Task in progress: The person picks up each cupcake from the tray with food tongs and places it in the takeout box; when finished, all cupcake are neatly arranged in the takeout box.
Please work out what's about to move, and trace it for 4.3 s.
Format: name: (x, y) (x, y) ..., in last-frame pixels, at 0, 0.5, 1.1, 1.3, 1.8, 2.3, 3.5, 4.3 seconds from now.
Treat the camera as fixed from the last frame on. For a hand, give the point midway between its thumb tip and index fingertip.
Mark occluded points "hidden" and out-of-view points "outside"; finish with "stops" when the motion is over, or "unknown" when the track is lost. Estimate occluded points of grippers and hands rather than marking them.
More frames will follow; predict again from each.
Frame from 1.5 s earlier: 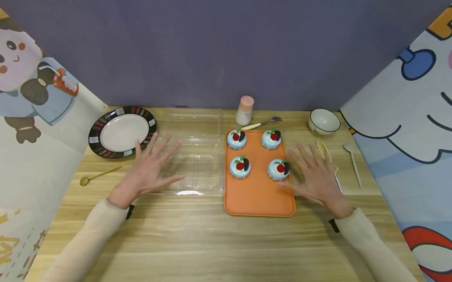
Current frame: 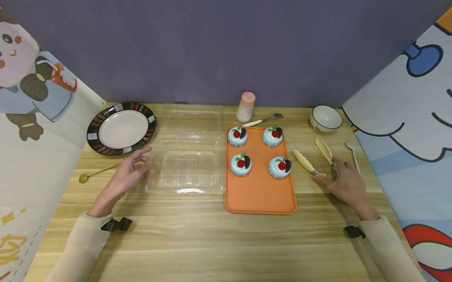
yellow-tipped metal food tongs: (324, 172) (330, 171) (317, 179) (315, 179) (313, 174) (285, 152) (199, 155) (205, 155)
blue cupcake with cherry: (280, 167) (280, 167) (280, 167) (280, 167) (278, 161) (249, 140) (173, 157) (174, 157)
right hand: (328, 168) (334, 169) (319, 178) (316, 179) (314, 173) (285, 150) (200, 153) (203, 152)

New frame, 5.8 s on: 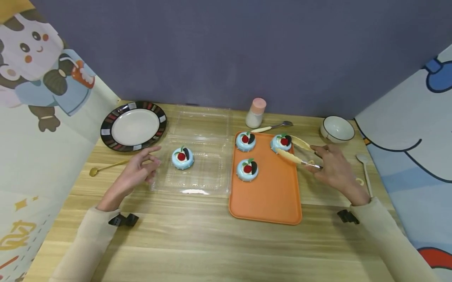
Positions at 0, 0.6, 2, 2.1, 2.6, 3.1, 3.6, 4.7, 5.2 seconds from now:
yellow-tipped metal food tongs: (311, 160) (304, 167) (231, 169) (226, 172) (218, 175) (217, 176) (220, 176) (280, 178) (279, 180)
blue cupcake with cherry: (281, 143) (273, 153) (198, 166) (195, 170) (187, 175) stops
right hand: (312, 157) (305, 165) (233, 168) (228, 170) (216, 174) (216, 175) (220, 175) (282, 176) (280, 179)

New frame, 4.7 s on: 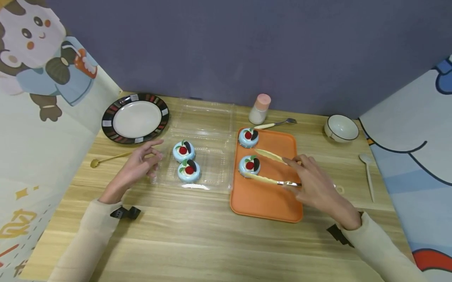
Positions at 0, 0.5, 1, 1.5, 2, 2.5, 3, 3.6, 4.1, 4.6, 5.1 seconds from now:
yellow-tipped metal food tongs: (284, 176) (282, 178) (285, 174) (288, 169) (268, 160) (234, 156) (232, 156) (234, 157) (257, 152) (286, 149) (276, 149)
blue cupcake with cherry: (249, 166) (250, 165) (255, 160) (258, 154) (233, 145) (206, 152) stops
right hand: (285, 174) (283, 177) (288, 173) (291, 168) (269, 158) (237, 155) (232, 155) (236, 155) (259, 151) (288, 147) (279, 148)

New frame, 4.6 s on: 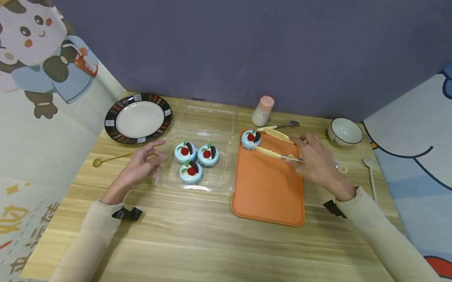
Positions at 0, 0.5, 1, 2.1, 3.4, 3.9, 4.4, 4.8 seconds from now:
yellow-tipped metal food tongs: (288, 152) (279, 152) (280, 156) (284, 162) (243, 172) (244, 173) (259, 173) (306, 172)
blue cupcake with cherry: (251, 139) (251, 139) (252, 144) (253, 148) (215, 172) (214, 174) stops
right hand: (291, 150) (281, 150) (283, 155) (286, 161) (247, 173) (247, 173) (260, 171) (309, 168)

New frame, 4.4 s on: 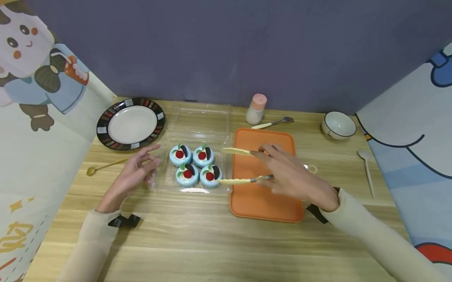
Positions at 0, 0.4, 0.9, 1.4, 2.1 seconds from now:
yellow-tipped metal food tongs: (254, 172) (300, 168) (338, 176) (333, 177) (330, 176)
right hand: (255, 169) (304, 164) (343, 178) (337, 177) (333, 175)

